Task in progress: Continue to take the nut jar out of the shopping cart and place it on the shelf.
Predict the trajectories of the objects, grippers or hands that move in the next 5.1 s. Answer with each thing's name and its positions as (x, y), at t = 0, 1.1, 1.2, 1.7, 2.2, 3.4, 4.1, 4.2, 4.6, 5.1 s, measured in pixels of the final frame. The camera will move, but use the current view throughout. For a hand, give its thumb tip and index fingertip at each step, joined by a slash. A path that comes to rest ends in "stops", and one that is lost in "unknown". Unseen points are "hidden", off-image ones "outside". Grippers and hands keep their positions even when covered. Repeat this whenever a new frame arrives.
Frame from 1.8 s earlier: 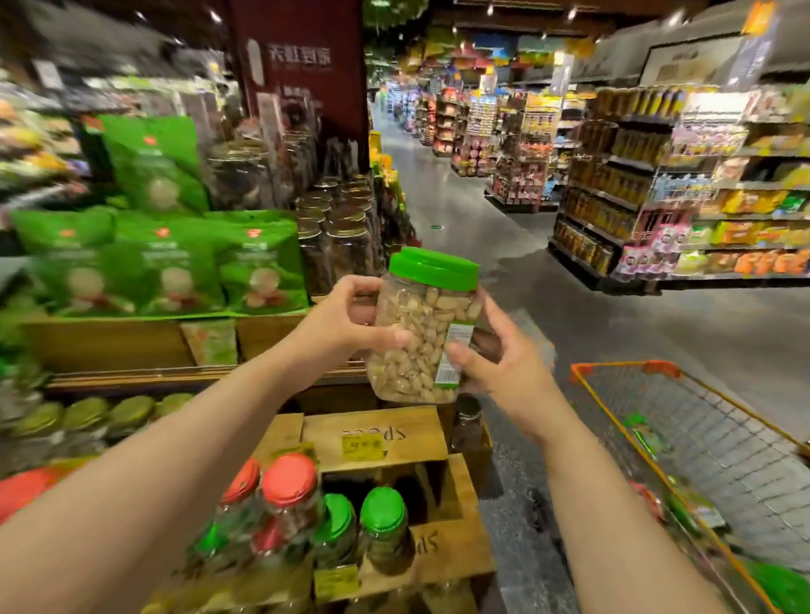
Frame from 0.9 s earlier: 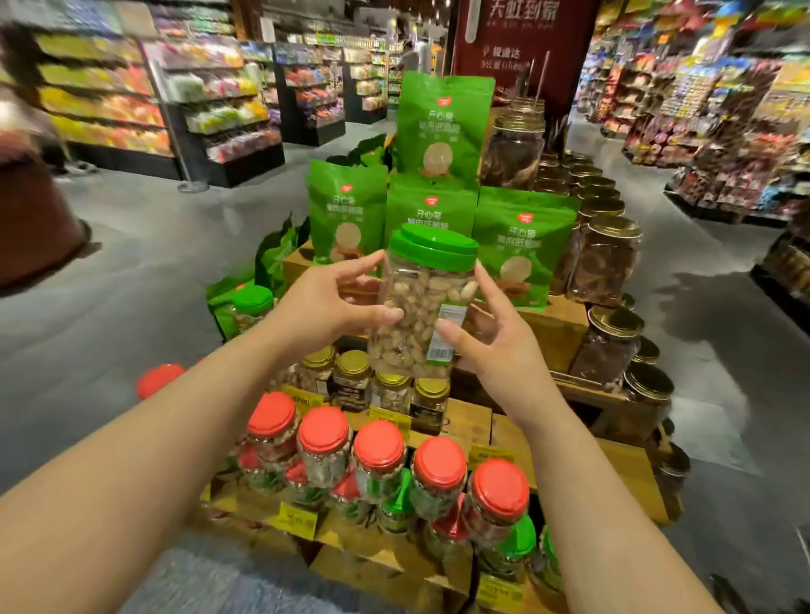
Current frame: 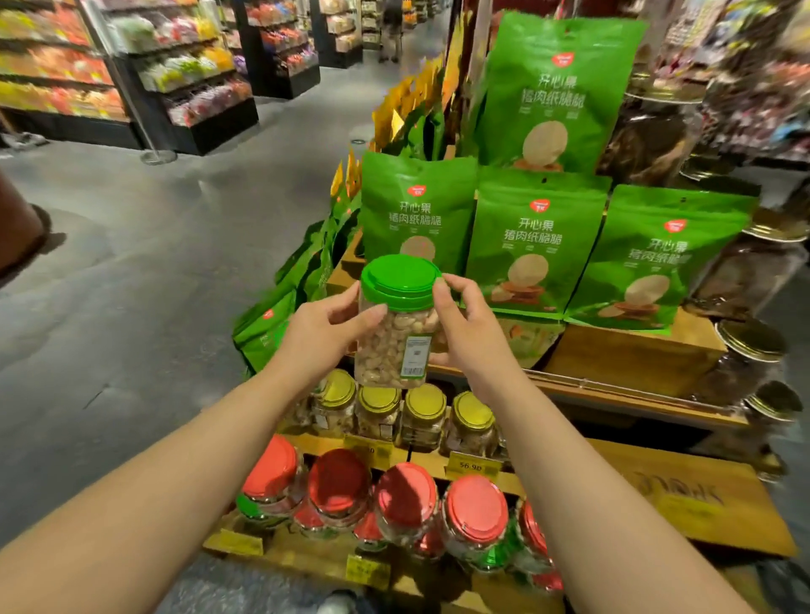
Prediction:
green-lidded pistachio jar: (396, 322) (354, 333) (354, 337) (352, 344) (348, 347) (335, 331) hidden hidden hidden hidden
left hand: (385, 308)/(372, 277) (362, 334)/(361, 330) (361, 339)/(361, 336) (357, 353)/(350, 346) (354, 356)/(334, 348) (400, 366)/(400, 331) outside outside unknown
right hand: (430, 275)/(431, 276) (375, 339)/(387, 335) (375, 346)/(385, 341) (367, 352)/(379, 343) (362, 354)/(377, 344) (412, 370)/(434, 356) outside outside unknown

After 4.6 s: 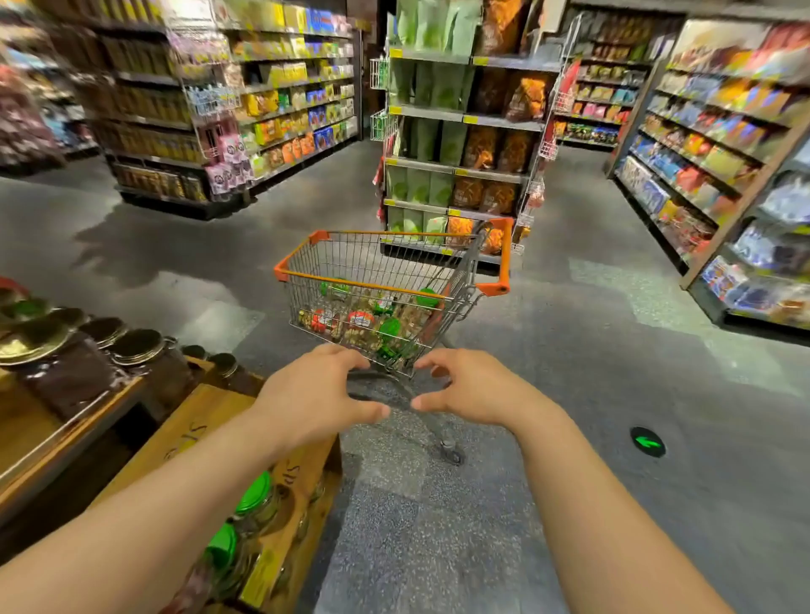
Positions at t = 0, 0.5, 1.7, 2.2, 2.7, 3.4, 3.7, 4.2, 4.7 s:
green-lidded pistachio jar: (390, 335) (390, 335) (390, 335) (390, 335) (399, 334) (401, 311) (395, 266) (376, 205) (361, 180)
left hand: (394, 412)/(372, 361) (410, 317)/(396, 287) (400, 255)/(389, 252) (398, 302)/(386, 302) (403, 325)/(383, 327) (398, 305)/(383, 303) (397, 257)/(378, 252) (380, 191)/(357, 181) (373, 151)/(335, 139)
right hand: (410, 404)/(411, 361) (427, 320)/(432, 296) (415, 260)/(419, 263) (405, 304)/(410, 311) (398, 320)/(404, 331) (397, 292)/(400, 304) (397, 243)/(405, 275) (378, 209)/(383, 199) (362, 202)/(370, 165)

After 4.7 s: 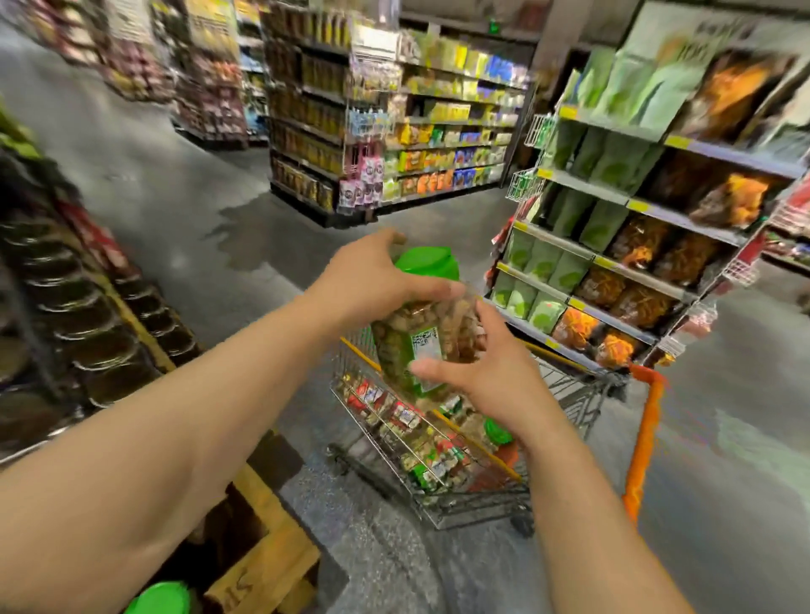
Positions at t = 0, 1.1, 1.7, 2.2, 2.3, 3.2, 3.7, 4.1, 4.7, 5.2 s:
right hand: (407, 368)/(456, 291) outside unknown

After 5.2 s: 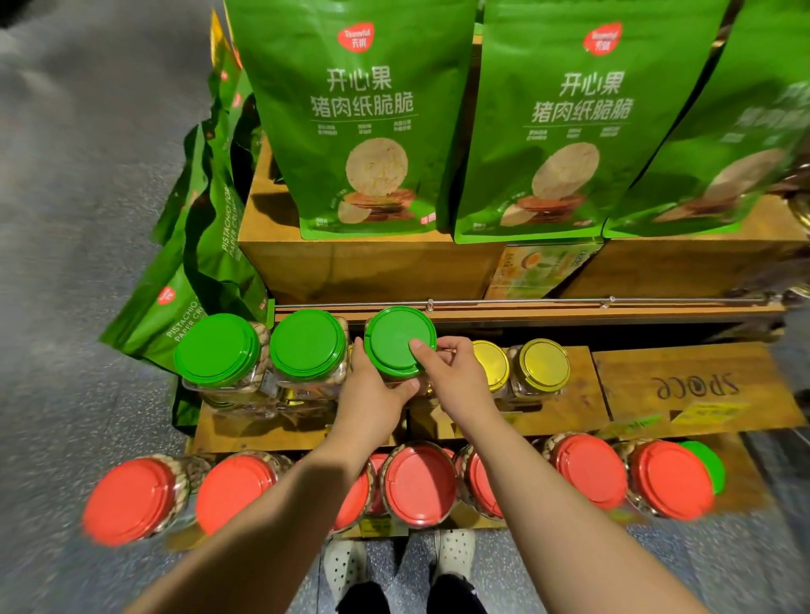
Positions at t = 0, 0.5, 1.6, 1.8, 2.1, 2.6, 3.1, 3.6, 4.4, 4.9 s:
left hand: (417, 385)/(367, 337) (424, 404)/(367, 338) outside outside unknown
right hand: (412, 341)/(432, 344) (438, 336)/(459, 328) outside outside unknown

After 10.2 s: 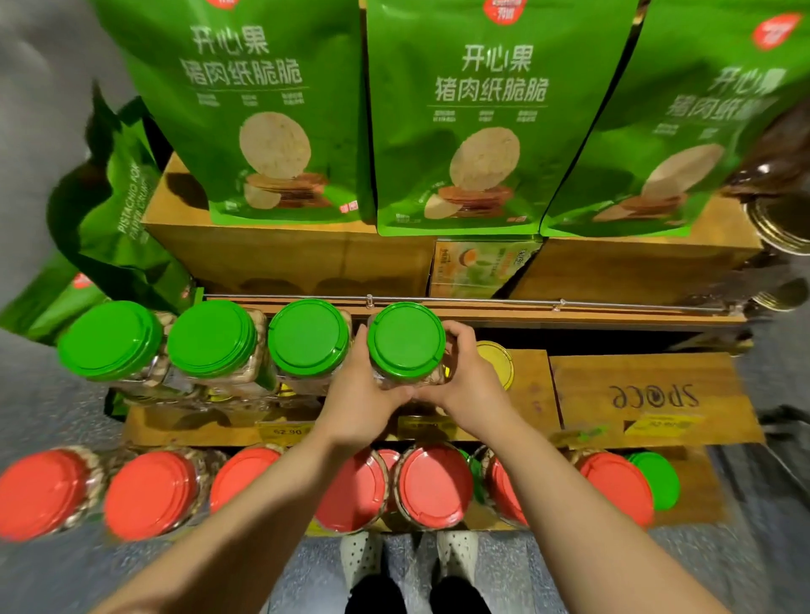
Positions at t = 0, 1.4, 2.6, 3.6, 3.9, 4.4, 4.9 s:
left hand: (414, 391)/(390, 325) (408, 382)/(380, 288) outside outside outside outside outside
right hand: (408, 393)/(437, 328) (416, 407)/(460, 326) outside outside outside outside outside

